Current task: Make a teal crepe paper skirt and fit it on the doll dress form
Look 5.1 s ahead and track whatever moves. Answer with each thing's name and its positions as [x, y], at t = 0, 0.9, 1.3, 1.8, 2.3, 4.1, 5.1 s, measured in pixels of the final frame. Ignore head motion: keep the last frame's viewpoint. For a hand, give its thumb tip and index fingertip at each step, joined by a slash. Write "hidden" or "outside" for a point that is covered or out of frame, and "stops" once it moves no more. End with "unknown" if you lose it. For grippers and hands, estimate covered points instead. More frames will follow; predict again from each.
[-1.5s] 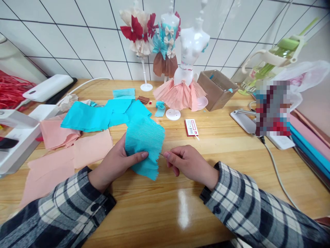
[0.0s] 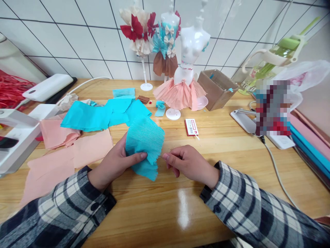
teal crepe paper piece: [145, 145] [145, 142] [145, 143] [142, 141] [147, 147] [154, 159] [142, 148]
small metal thread snips: [163, 156] [164, 155] [164, 154] [165, 150] [179, 144] [179, 164] [182, 153]
left hand: [148, 154]/[145, 136] [147, 153]/[144, 133] [148, 152]/[144, 133] [145, 150]/[141, 133] [142, 145]/[145, 132] unknown
right hand: [161, 155]/[169, 171] [162, 154]/[168, 168] [162, 153]/[168, 168] [165, 148]/[171, 164] [166, 149]/[165, 151] [168, 165]/[165, 161] [169, 152]/[164, 144]

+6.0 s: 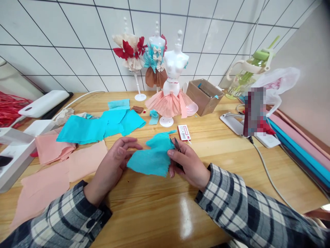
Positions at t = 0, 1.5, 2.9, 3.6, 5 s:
teal crepe paper piece: [153, 158] [140, 144] stops
small metal thread snips: [177, 147] [158, 163] stops
left hand: [124, 147]/[137, 145] [142, 156]/[138, 164] [148, 159]/[144, 164] [149, 161]/[145, 165] [148, 159]/[143, 161]
right hand: [166, 151]/[167, 152] [157, 159]/[154, 170] [156, 159]/[159, 176] stops

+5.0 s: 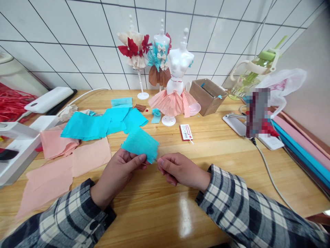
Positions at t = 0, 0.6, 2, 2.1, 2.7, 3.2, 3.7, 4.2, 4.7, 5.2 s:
teal crepe paper piece: [141, 144] [143, 143] [144, 142] [143, 142] [143, 144] [148, 160] [135, 149] [139, 151] stops
small metal thread snips: [158, 162] [158, 164] [159, 164] [158, 164] [165, 148] [172, 158] [168, 159] [164, 164] stops
left hand: [151, 157]/[145, 159] [149, 158]/[144, 150] [148, 156]/[143, 149] [148, 156]/[143, 147] [149, 158]/[146, 153] [123, 151]/[154, 155] [143, 152]/[144, 149] [142, 156]/[146, 149] [145, 159]/[150, 158] [143, 159]/[142, 161]
right hand: [157, 159]/[163, 175] [156, 160]/[160, 177] [155, 162]/[161, 178] [156, 161]/[160, 177] [163, 150]/[162, 162] [158, 165]/[162, 165] [168, 147]/[158, 165] [162, 152]/[158, 174] [160, 156]/[159, 177] [160, 154]/[160, 176]

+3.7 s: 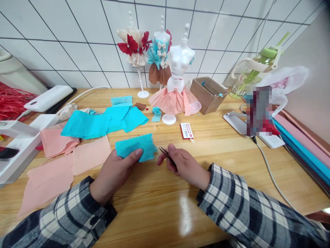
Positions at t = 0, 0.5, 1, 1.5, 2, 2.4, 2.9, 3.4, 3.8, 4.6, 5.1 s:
teal crepe paper piece: [136, 147] [139, 149] [142, 152] [140, 150] [141, 149] [141, 149] [142, 150] [142, 150] [141, 150] [145, 152] [143, 149]
small metal thread snips: [168, 157] [164, 162] [162, 163] [162, 162] [165, 161] [163, 162] [163, 162] [163, 163] [162, 163] [161, 162] [159, 162]
left hand: [143, 150]/[145, 147] [143, 154]/[147, 147] [146, 158]/[150, 156] [143, 157]/[142, 159] [145, 156]/[143, 160] [146, 157]/[143, 162] [146, 157]/[144, 161] [147, 157]/[146, 160] [145, 157]/[143, 160] [151, 159]/[152, 159] [150, 158]/[148, 157]
right hand: [168, 145]/[159, 164] [162, 150]/[159, 172] [161, 155]/[159, 175] [160, 153]/[161, 174] [162, 151]/[162, 174] [161, 152]/[161, 175] [160, 154]/[162, 175] [159, 155]/[163, 175] [161, 154]/[162, 175] [158, 155]/[163, 175] [158, 156]/[162, 174]

